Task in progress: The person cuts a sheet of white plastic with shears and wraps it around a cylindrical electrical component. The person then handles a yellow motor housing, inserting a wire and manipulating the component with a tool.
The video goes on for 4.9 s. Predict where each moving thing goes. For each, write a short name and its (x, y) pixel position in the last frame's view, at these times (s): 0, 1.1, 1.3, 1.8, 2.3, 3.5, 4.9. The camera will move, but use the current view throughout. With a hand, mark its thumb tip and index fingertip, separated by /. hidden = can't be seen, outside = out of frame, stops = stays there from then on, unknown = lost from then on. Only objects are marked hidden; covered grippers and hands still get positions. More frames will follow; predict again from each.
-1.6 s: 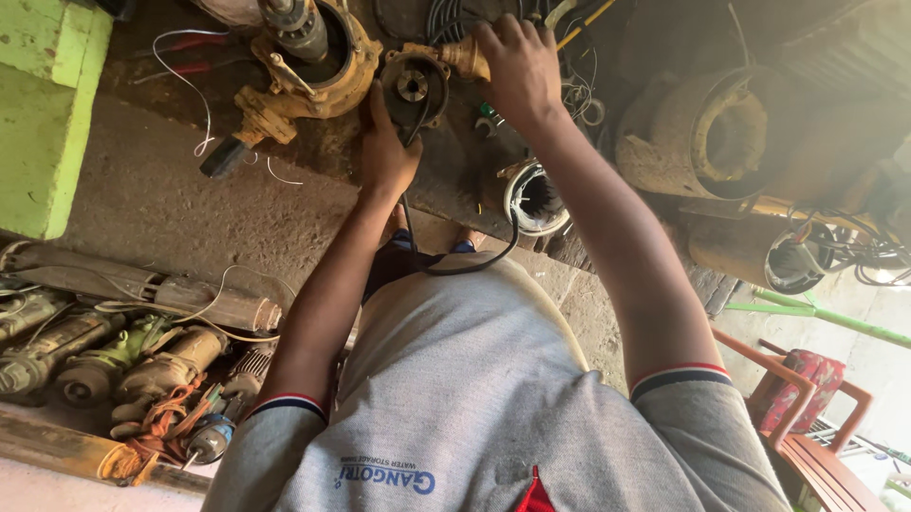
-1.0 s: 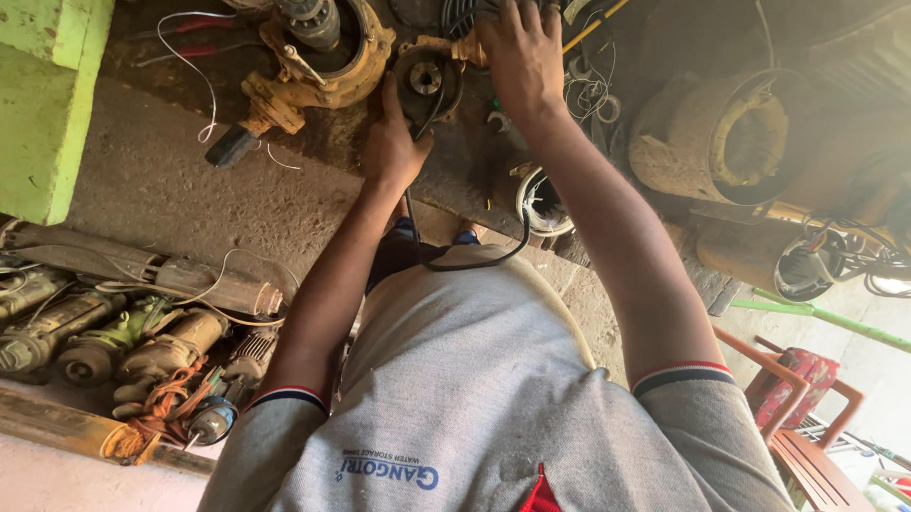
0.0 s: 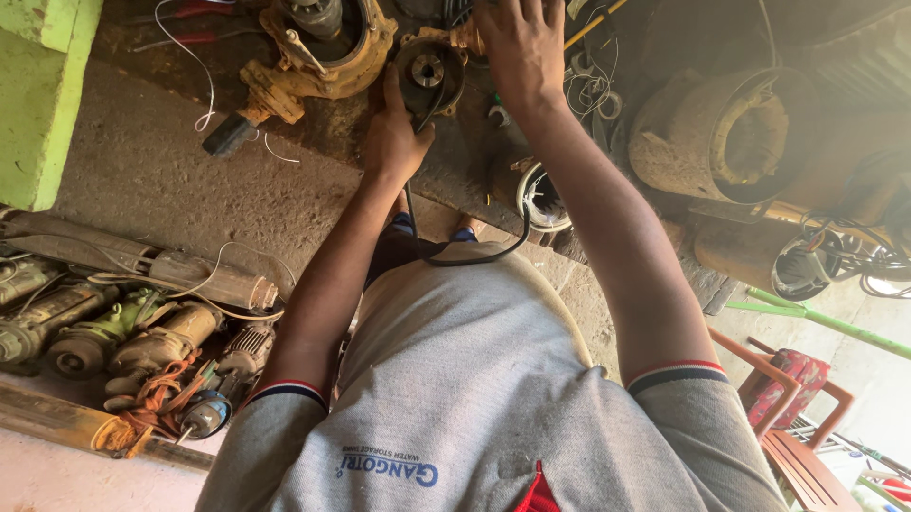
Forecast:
tan squeeze bottle with nozzle: (474, 37) (505, 34) (632, 133) (666, 249) (681, 282) (765, 407) hidden
yellow motor end cover: (427, 75) (430, 76) (432, 73) (447, 86) (447, 76) (455, 244) (488, 272)
black power cable: (470, 262) (468, 264) (458, 262) (425, 258) (476, 254) (418, 143) (600, 289)
left hand: (427, 124)/(382, 63) (435, 130)/(384, 65) (435, 122)/(395, 63) (501, 22)/outside outside (306, 239)/(340, 318) (425, 330)/(404, 296)
right hand: (502, 33)/outside (508, 67)/(533, 5) (587, 153)/(640, 103) (639, 243)/(680, 243) (662, 266)/(697, 278) (456, 275)/(444, 246) (534, 279)/(529, 262)

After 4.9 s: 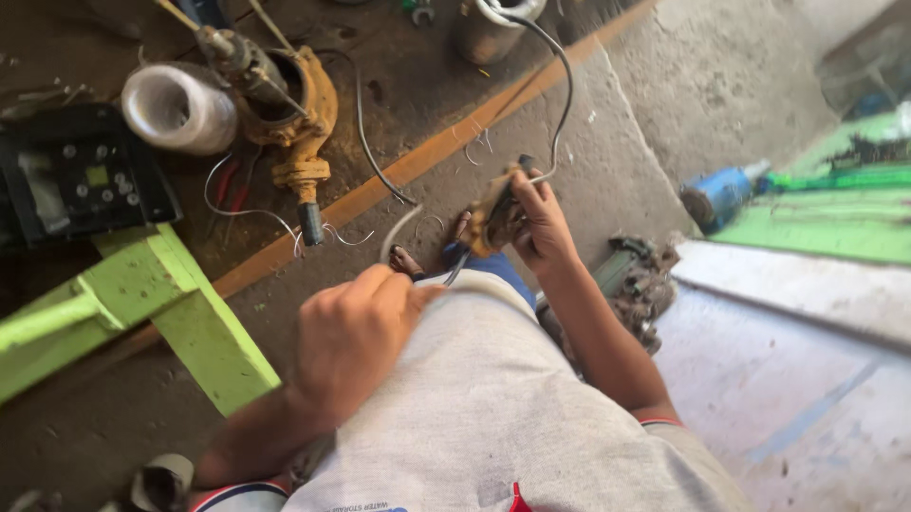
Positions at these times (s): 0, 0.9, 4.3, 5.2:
yellow motor end cover: (497, 210) (546, 243) hidden outside
cylindrical steel motor stator: (497, 21) (497, 21) (497, 21) (510, 5)
black power cable: (559, 128) (514, 264) (561, 77) (549, 146)
left hand: (446, 296)/(417, 289) (511, 308)/(489, 297) (570, 106)/(559, 109) (537, 22)/outside
right hand: (523, 178)/(511, 170) (613, 252)/(539, 206) unknown

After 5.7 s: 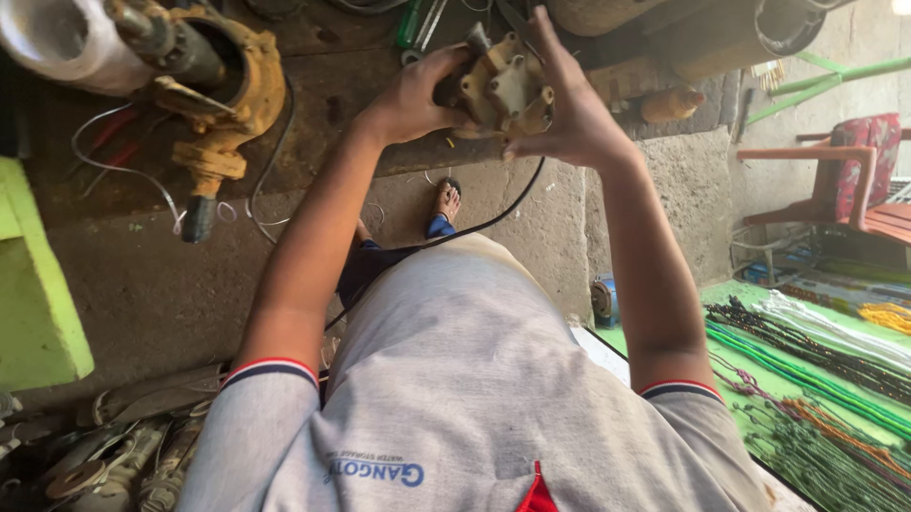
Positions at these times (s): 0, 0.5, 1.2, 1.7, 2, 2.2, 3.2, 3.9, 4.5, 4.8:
yellow motor end cover: (508, 87) (517, 93) (506, 103) (499, 96) (500, 92) (497, 91) (497, 104) (498, 109) (461, 122) (459, 150)
cylindrical steel motor stator: (481, 107) (503, 117) (488, 125) (476, 111) (478, 108) (474, 104) (477, 120) (478, 127) (481, 139) (502, 128)
left hand: (475, 129)/(475, 48) (477, 120)/(477, 63) (473, 109)/(471, 80) (462, 105)/(467, 70) (467, 118)/(462, 102) (468, 130)/(462, 102) (455, 117)/(454, 111) (483, 65)/(452, 60) (429, 96)/(422, 65) (418, 99)/(426, 90)
right hand: (507, 153)/(545, 14) (551, 156)/(567, 73) (491, 152)/(524, 61) (487, 147)/(514, 44) (483, 151)/(511, 42) (481, 156)/(509, 41) (473, 161)/(509, 56) (507, 126)/(520, 56) (464, 167)/(490, 77) (484, 184)/(476, 104)

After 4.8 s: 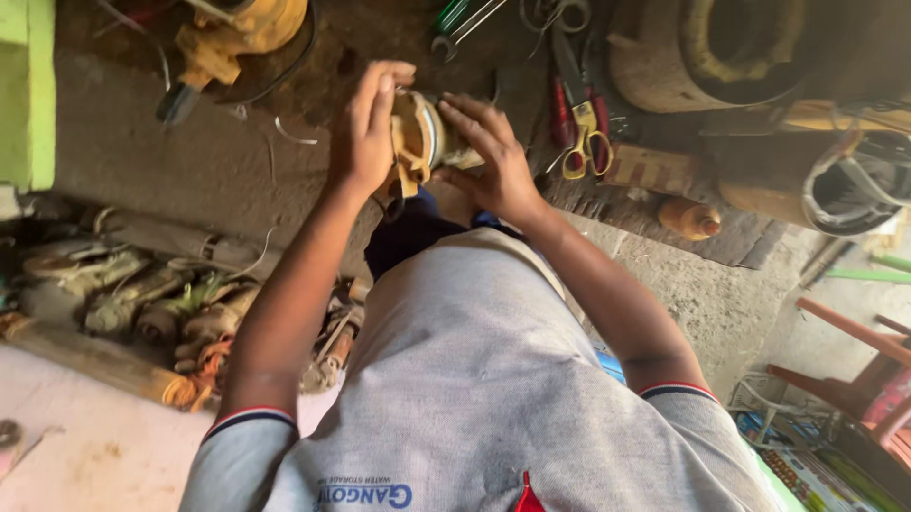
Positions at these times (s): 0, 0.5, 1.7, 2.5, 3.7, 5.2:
yellow motor end cover: (410, 142) (410, 143) (446, 138) (450, 130) (450, 122) (463, 144)
cylindrical steel motor stator: (458, 138) (461, 135) (501, 131) stops
left hand: (379, 76)/(401, 70) (415, 105)/(409, 75) (452, 191)/(461, 82) (465, 188)/(472, 78) (461, 183)/(477, 67) (467, 203)/(488, 91)
right hand: (428, 186)/(439, 104) (439, 176)/(442, 118) (479, 175)/(479, 117) (478, 172)/(493, 125) (480, 165)/(479, 152) (487, 175)/(495, 113)

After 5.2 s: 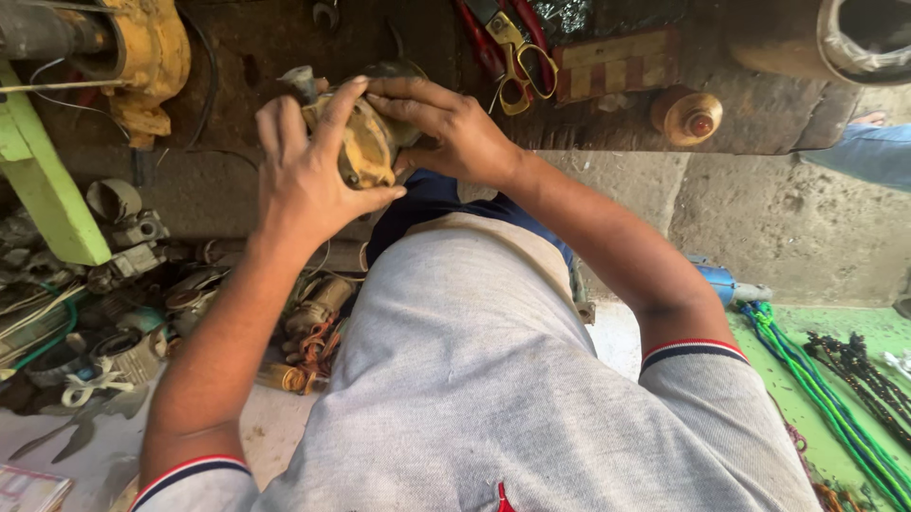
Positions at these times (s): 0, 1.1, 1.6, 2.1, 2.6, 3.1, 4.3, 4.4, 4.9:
yellow motor end cover: (357, 139) (384, 173) (392, 184) (404, 180) (401, 177) (390, 169) (341, 177) (343, 168) (347, 180)
cylindrical steel motor stator: (399, 107) (353, 123) (370, 122) (375, 118) (374, 108) (371, 106) (347, 109) (348, 97) (347, 110)
left hand: (396, 195)/(357, 74) (403, 219)/(385, 120) (389, 235)/(375, 142) (391, 231)/(376, 168) (386, 224)/(372, 159) (378, 184)/(361, 143) (345, 192)/(322, 159) (347, 192)/(321, 161) (364, 208)/(345, 140)
right hand: (400, 163)/(376, 95) (435, 154)/(423, 120) (444, 178)/(437, 139) (452, 176)/(439, 139) (443, 174)/(441, 149) (439, 163)/(430, 155) (359, 151)/(381, 145) (360, 149)/(383, 145) (351, 147)/(382, 141)

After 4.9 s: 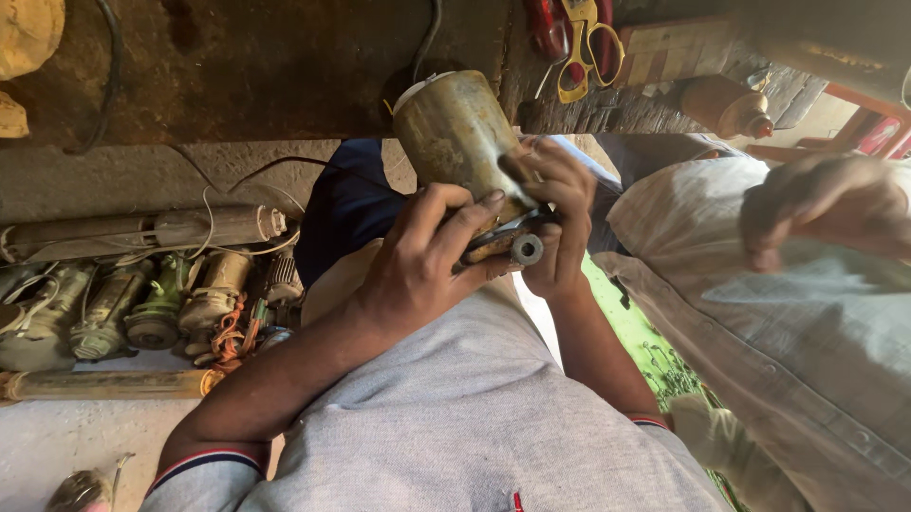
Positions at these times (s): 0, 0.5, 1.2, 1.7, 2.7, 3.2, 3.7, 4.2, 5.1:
yellow motor end cover: (505, 246) (494, 217) (492, 251) (483, 235) (489, 252) stops
cylindrical steel motor stator: (458, 145) (450, 124) (462, 214) (449, 209) (448, 219) stops
small shiny packet: hidden hidden hidden hidden hidden hidden (293, 290) (470, 358) (671, 53)
left hand: (509, 267)/(496, 198) (505, 254)/(489, 201) (467, 189)/(453, 162) (453, 167)/(425, 122) (347, 283)/(346, 262) (319, 253)/(316, 249) (281, 298)/(276, 288) (451, 365)/(435, 354) (458, 264)/(414, 211)
right hand: (554, 227)/(537, 197) (543, 196)/(507, 166) (481, 146)/(492, 128) (542, 380)/(536, 317) (709, 389)/(694, 382) (725, 415)/(710, 399) (518, 254)/(522, 227) (476, 354)/(474, 331) (649, 71)/(703, 43)

